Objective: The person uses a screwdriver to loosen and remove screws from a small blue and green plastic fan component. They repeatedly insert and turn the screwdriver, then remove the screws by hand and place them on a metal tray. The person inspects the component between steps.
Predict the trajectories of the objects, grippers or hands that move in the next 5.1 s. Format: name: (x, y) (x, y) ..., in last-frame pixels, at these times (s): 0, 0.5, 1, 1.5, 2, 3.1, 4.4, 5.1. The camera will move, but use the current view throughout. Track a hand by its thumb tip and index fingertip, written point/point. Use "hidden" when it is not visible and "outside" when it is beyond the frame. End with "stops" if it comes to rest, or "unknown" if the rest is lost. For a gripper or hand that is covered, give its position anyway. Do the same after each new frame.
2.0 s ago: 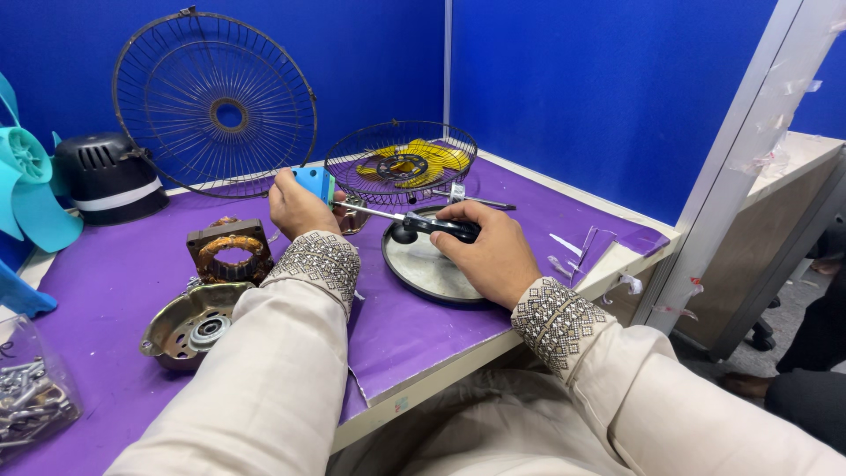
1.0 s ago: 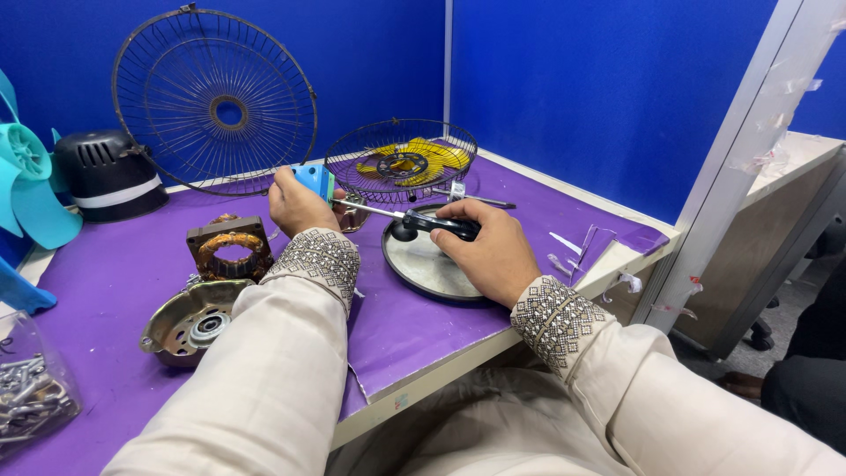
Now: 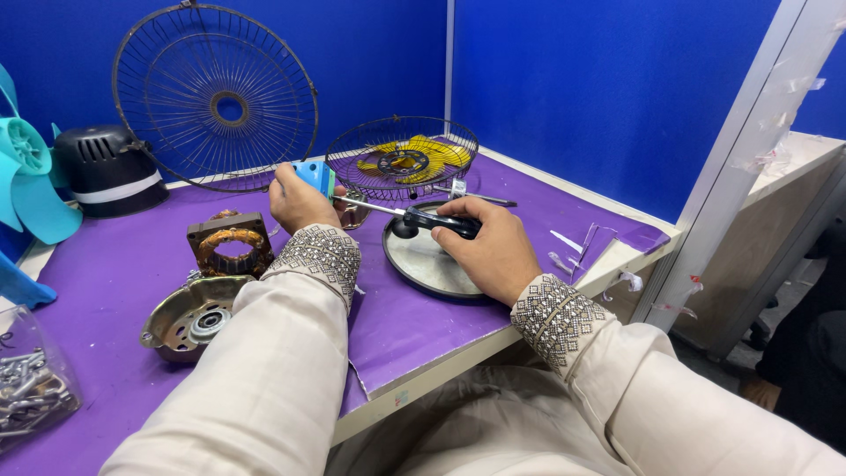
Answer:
blue and green plastic fan component: (315, 178) (313, 178) (315, 178) (315, 178) (316, 176) (307, 169) (318, 164) (343, 169)
black-handled screwdriver: (412, 216) (411, 216) (412, 215) (412, 215) (412, 214) (409, 214) (412, 217) (429, 210)
left hand: (281, 163)/(304, 166) (281, 163)/(304, 165) (282, 161)/(305, 166) (281, 161)/(304, 165) (283, 159)/(302, 163) (289, 147)/(296, 159) (302, 140)/(305, 151) (333, 154)/(341, 163)
right hand: (436, 233)/(440, 217) (436, 233)/(439, 214) (436, 234)/(441, 214) (437, 236)/(442, 214) (439, 234)/(442, 212) (433, 232)/(440, 209) (436, 241)/(427, 216) (462, 214)/(441, 203)

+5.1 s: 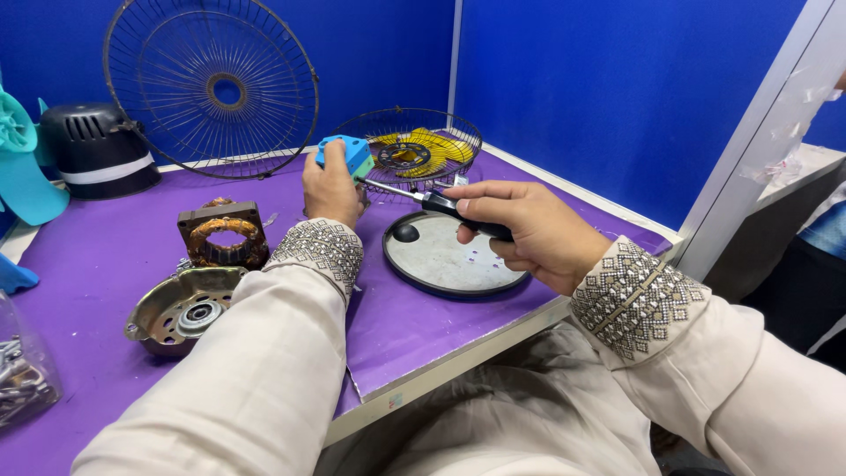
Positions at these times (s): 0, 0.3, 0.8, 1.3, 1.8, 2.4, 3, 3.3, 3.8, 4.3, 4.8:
blue and green plastic fan component: (346, 156) (356, 165) (356, 158) (365, 162) stops
black-handled screwdriver: (435, 202) (444, 210) (448, 213) (452, 210) (453, 216) (457, 215) (458, 216) (458, 215) stops
left hand: (337, 140)/(345, 151) (347, 142)/(350, 157) (348, 143)/(350, 155) (358, 148)/(361, 163) (359, 150)/(355, 159) (363, 146)/(347, 152) (365, 145)/(356, 160) (364, 142)/(357, 159) (360, 143)/(361, 159) (362, 142)/(360, 155) (365, 144)/(358, 153)
right hand: (470, 208)/(448, 196) (463, 234)/(446, 201) (485, 205)/(462, 220) (474, 239)/(460, 203) (481, 251)/(461, 200) (477, 248)/(477, 222) stops

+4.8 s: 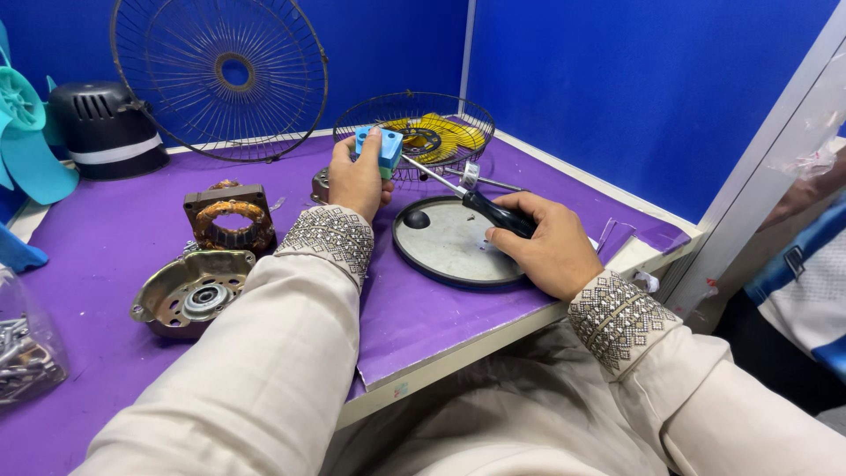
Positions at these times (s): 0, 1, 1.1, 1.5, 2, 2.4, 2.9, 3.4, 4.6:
blue and green plastic fan component: (379, 149) (378, 149) (375, 150) (389, 149) (395, 158) (395, 159) (395, 160) (395, 160) (394, 150)
black-handled screwdriver: (473, 200) (464, 207) (477, 191) (278, 190) (106, 287) (91, 280) (83, 297) (81, 302) (491, 152)
left hand: (375, 130)/(368, 139) (363, 129)/(359, 137) (361, 131)/(355, 138) (392, 156)/(369, 134) (384, 135)/(378, 145) (384, 136)/(377, 144) (386, 138)/(378, 146) (386, 140)/(379, 147) (382, 128)/(385, 140)
right hand: (491, 234)/(493, 210) (483, 237)/(490, 211) (489, 224)/(500, 200) (353, 234)/(325, 182) (178, 315)/(125, 256) (171, 308)/(112, 257) (173, 314)/(81, 282) (171, 319)/(89, 282) (518, 158)/(525, 145)

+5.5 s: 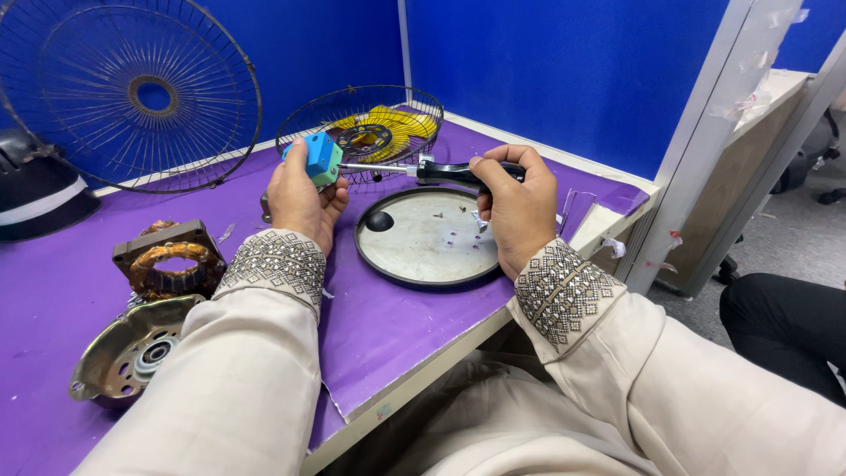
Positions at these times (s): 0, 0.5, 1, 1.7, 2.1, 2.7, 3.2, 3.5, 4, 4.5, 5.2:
blue and green plastic fan component: (316, 157) (317, 158) (296, 157) (294, 156) (303, 157) (310, 159) (306, 158) (310, 162) (355, 153) (405, 152) (405, 160)
black-handled screwdriver: (430, 172) (429, 175) (404, 182) (392, 204) (396, 201) (402, 194) (404, 204) (400, 197) (457, 167) (460, 161) (481, 151)
left hand: (295, 139)/(316, 153) (296, 138)/(317, 152) (281, 138)/(295, 144) (278, 134)/(297, 148) (290, 137)/(307, 149) (298, 138)/(316, 155) (292, 137)/(309, 145) (302, 140)/(315, 151) (343, 130)/(349, 135) (410, 144)/(397, 130) (413, 153)/(403, 147)
right hand: (474, 160)/(483, 159) (469, 163)/(480, 164) (437, 180)/(435, 187) (415, 209)/(408, 230) (419, 224)/(407, 195) (430, 214)/(411, 186) (440, 190)/(420, 205) (429, 218)/(412, 195) (438, 184)/(446, 192) (430, 176)/(435, 183) (452, 166)/(457, 178)

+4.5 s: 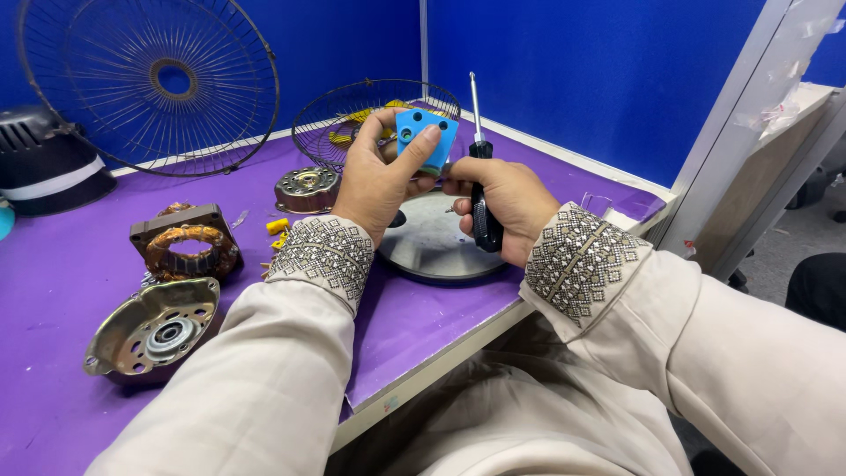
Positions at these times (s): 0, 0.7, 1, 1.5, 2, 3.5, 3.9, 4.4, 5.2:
blue and green plastic fan component: (426, 141) (424, 150) (410, 144) (420, 150) (412, 153) (399, 159) stops
black-handled screwdriver: (481, 153) (502, 145) (548, 147) (549, 172) stops
left hand: (432, 133)/(418, 120) (434, 143)/(422, 137) (420, 138)/(408, 133) (432, 146)/(414, 132) (428, 148)/(401, 127) (405, 151)/(395, 130) (403, 151)/(395, 131) (407, 145)/(396, 133) (411, 147)/(397, 136)
right hand: (449, 167)/(454, 175) (472, 158)/(476, 171) (547, 165)/(547, 147) (553, 188)/(563, 162) stops

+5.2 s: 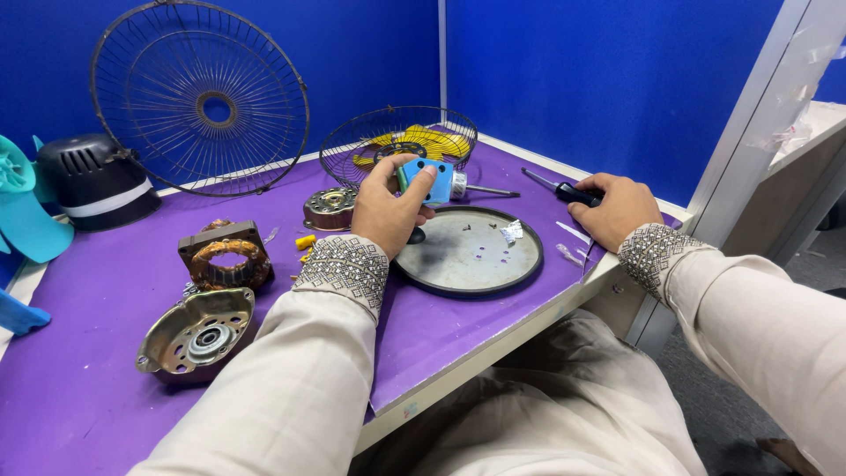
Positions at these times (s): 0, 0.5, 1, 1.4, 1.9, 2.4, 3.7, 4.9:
left hand: (432, 171)/(419, 160) (431, 171)/(414, 157) (412, 156)/(413, 163) (428, 168)/(414, 166) (433, 178)/(416, 164) (438, 183)/(423, 171) stops

